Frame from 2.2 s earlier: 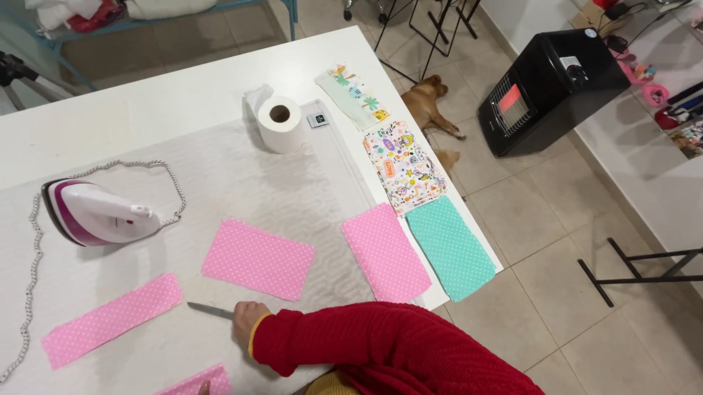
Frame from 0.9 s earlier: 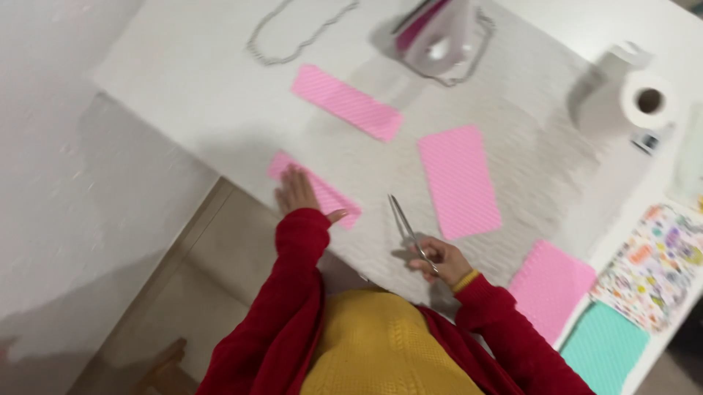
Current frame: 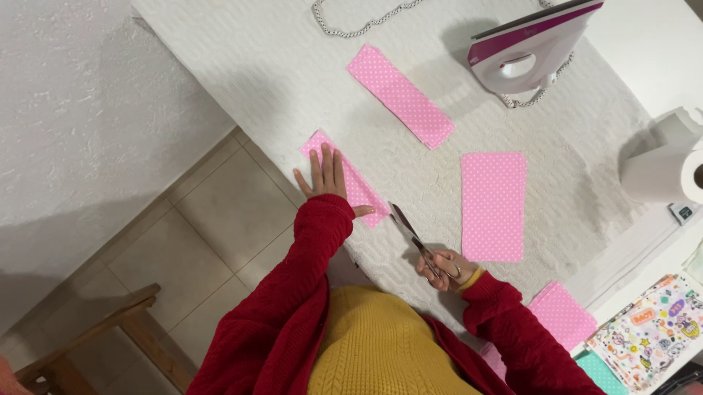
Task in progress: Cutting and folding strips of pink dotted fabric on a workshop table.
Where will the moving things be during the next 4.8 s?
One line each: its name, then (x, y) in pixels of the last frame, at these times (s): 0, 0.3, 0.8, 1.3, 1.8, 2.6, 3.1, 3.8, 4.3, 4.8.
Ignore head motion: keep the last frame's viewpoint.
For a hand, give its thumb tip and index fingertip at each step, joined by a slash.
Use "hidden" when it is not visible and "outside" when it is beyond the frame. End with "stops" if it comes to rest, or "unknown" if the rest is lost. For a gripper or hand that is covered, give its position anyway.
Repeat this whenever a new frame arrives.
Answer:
metal scissors: (420, 245) (411, 233) (414, 233) (400, 218) (405, 223) (391, 210) (386, 203) (380, 189) (368, 176) (369, 173)
right hand: (440, 257)/(423, 271) (434, 241)/(414, 260) (428, 249)/(423, 260) (421, 227)/(406, 247) (417, 239)/(414, 250) (402, 223)/(399, 236) (398, 217)/(396, 229) (389, 203)/(393, 214) (377, 180)/(380, 199) (378, 185)/(383, 196)

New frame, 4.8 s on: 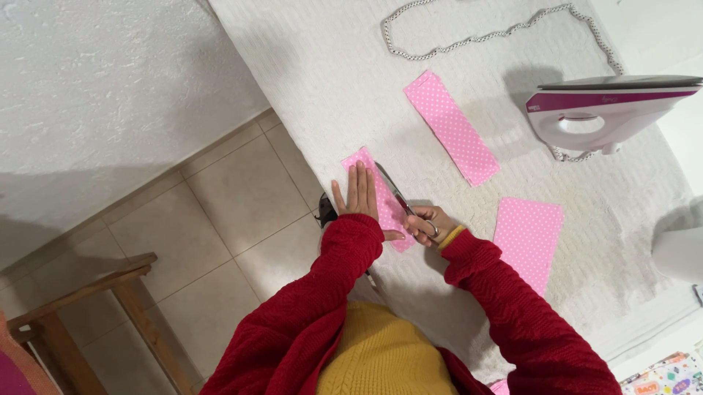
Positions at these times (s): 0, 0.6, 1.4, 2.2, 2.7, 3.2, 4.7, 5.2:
metal scissors: (402, 203) (392, 192) (404, 187) (457, 259) (436, 267) stops
pink dotted fabric piece: (379, 200) (380, 201) (378, 211) (396, 230) (346, 186) (412, 144) (428, 131) (428, 131)
pink dotted fabric piece: (527, 248) (527, 248) (527, 248) (527, 248) (527, 248) (527, 248) (527, 248) (507, 266)
left hand: (401, 242)/(365, 170) (399, 244)/(366, 172) (396, 250)/(365, 178) (404, 229)/(432, 198) (373, 177)/(381, 164) (394, 109)/(395, 105) (456, 262)/(465, 264) (452, 259)/(458, 260)
right hand: (409, 217)/(411, 229) (398, 204)/(400, 216) (399, 213)/(403, 214) (440, 283)/(454, 277) (360, 209)/(373, 196) (448, 182)/(457, 176) (469, 301)/(476, 304) (466, 302)/(471, 306)

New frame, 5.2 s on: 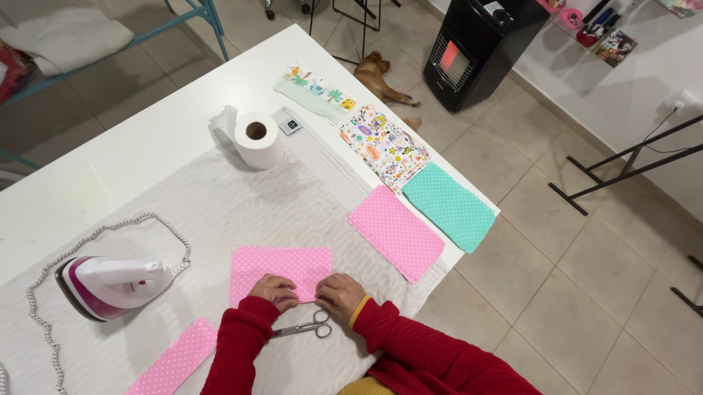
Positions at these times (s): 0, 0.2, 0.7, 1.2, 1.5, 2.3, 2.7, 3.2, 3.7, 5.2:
metal scissors: (297, 328) (297, 328) (297, 328) (297, 328) (297, 328) (297, 328) (297, 328) (297, 328) (297, 328) (293, 311)
pink dotted fabric piece: (281, 273) (282, 273) (284, 272) (285, 271) (284, 274) outside outside outside outside outside
left hand: (295, 304)/(295, 298) (295, 301)/(295, 296) (294, 289)/(293, 287) (291, 293)/(289, 288) (262, 294)/(261, 290) outside outside outside outside (271, 391)/outside
right hand: (318, 303)/(320, 297) (316, 306)/(320, 297) (315, 288)/(318, 284) (316, 290)/(319, 285) (316, 288)/(319, 284) (266, 380)/(265, 373) outside/(256, 393) outside outside (309, 318)/(307, 297)

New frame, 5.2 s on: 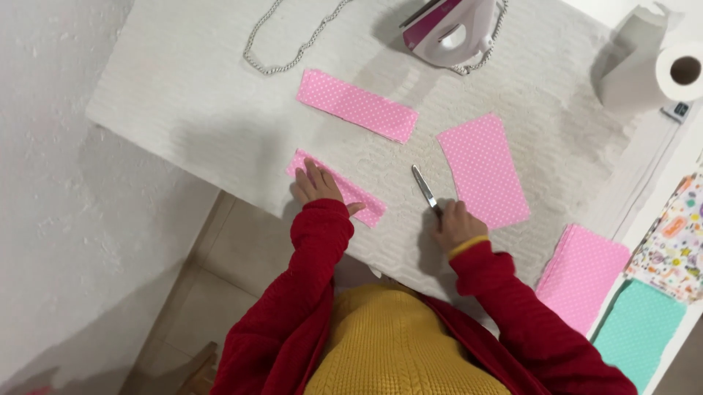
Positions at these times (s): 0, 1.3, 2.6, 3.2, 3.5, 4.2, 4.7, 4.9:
metal scissors: (432, 202) (412, 220) (406, 211) (402, 215) (403, 216) (396, 207) (389, 205) (389, 205)
right hand: (432, 221)/(451, 212) (431, 226)/(422, 247) (426, 216)/(415, 239) (412, 234)/(417, 239) (413, 236)/(419, 238) (410, 221)/(409, 234) (402, 221)/(402, 229) (400, 224)/(398, 226)

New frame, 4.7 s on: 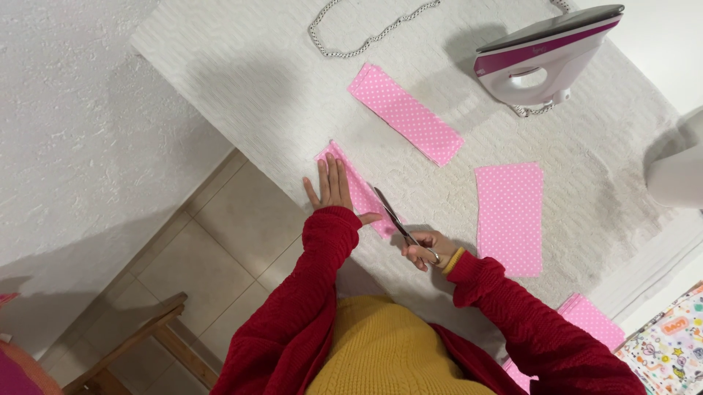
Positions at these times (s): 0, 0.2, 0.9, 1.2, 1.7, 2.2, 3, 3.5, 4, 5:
metal scissors: (400, 227) (399, 227) (391, 211) (392, 210) (387, 204) (383, 196) (375, 187) (371, 178) (369, 169) (429, 228)
pink dotted fabric piece: (357, 191) (358, 191) (357, 191) (359, 191) (357, 191) (359, 191) (358, 189) (360, 190) (361, 191) (340, 139)
left hand: (383, 222)/(337, 163) (383, 222)/(337, 162) (383, 222)/(338, 161) (384, 223)/(339, 160) (382, 222)/(341, 162) (384, 223)/(340, 163) (383, 221)/(339, 160) (382, 221)/(341, 160) (385, 223)/(341, 164) (320, 106)/(318, 99)
right hand: (409, 248)/(406, 255) (406, 250)/(402, 250) (399, 229)/(399, 238) (396, 231)/(402, 236) (392, 218)/(398, 233) (391, 212)/(393, 225) (380, 202)/(384, 215) (374, 195)/(386, 206) (372, 189)/(381, 195) (350, 175)/(368, 149)

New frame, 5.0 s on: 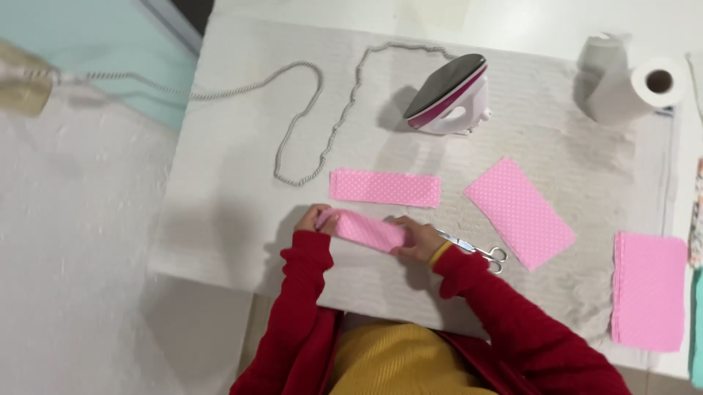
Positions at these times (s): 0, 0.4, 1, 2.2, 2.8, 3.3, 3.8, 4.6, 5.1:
pink dotted fabric piece: (365, 229) (386, 189) (400, 190) stops
pink dotted fabric piece: (520, 214) (520, 214) (520, 214) (561, 222) (573, 226) (467, 281) (428, 264) stops
left hand: (336, 216)/(331, 212) (350, 185)/(340, 179) (485, 242)/(506, 235) (507, 216)/(510, 214) (502, 209)/(505, 203) (409, 230)/(413, 222) (372, 246)/(382, 244) (377, 260)/(387, 256) (389, 259)/(390, 250)
right hand: (391, 252)/(389, 223) (418, 202)/(434, 185) (531, 271)/(544, 257) (570, 268)/(571, 261) (568, 264)/(573, 259) (513, 285)/(513, 281) (459, 276)/(465, 271) (458, 288)/(460, 283) (459, 288)/(460, 284)

